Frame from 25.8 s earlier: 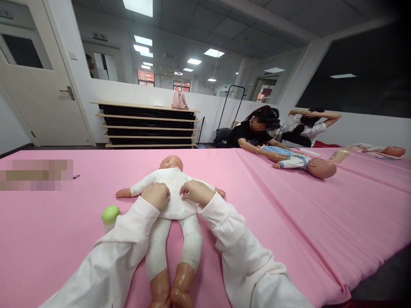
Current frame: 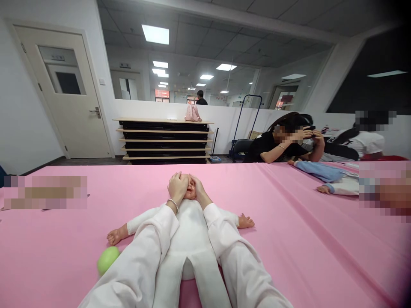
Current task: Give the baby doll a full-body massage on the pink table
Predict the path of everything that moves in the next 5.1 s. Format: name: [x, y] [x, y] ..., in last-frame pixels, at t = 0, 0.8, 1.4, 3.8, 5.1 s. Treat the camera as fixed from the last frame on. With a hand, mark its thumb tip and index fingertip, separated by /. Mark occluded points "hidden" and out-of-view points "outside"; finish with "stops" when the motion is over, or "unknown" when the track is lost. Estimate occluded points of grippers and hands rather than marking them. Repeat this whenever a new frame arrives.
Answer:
baby doll in white bodysuit: [189, 233] [189, 233] [189, 233] [186, 235] [180, 258]
left hand: [185, 178]/[181, 171] [185, 182]/[182, 173] [185, 181]/[182, 173] [159, 269]/[162, 251] [118, 262]/[107, 243]

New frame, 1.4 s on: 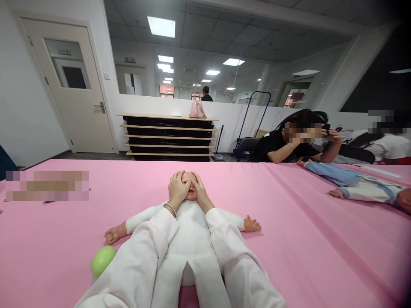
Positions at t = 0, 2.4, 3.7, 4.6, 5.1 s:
baby doll in white bodysuit: [189, 234] [187, 236] [179, 264] stops
small lotion bottle with green cap: [103, 263] [103, 263] [107, 262] outside outside
left hand: [188, 179]/[185, 171] [158, 271]/[161, 252] [115, 263]/[103, 242] outside outside/[132, 305]

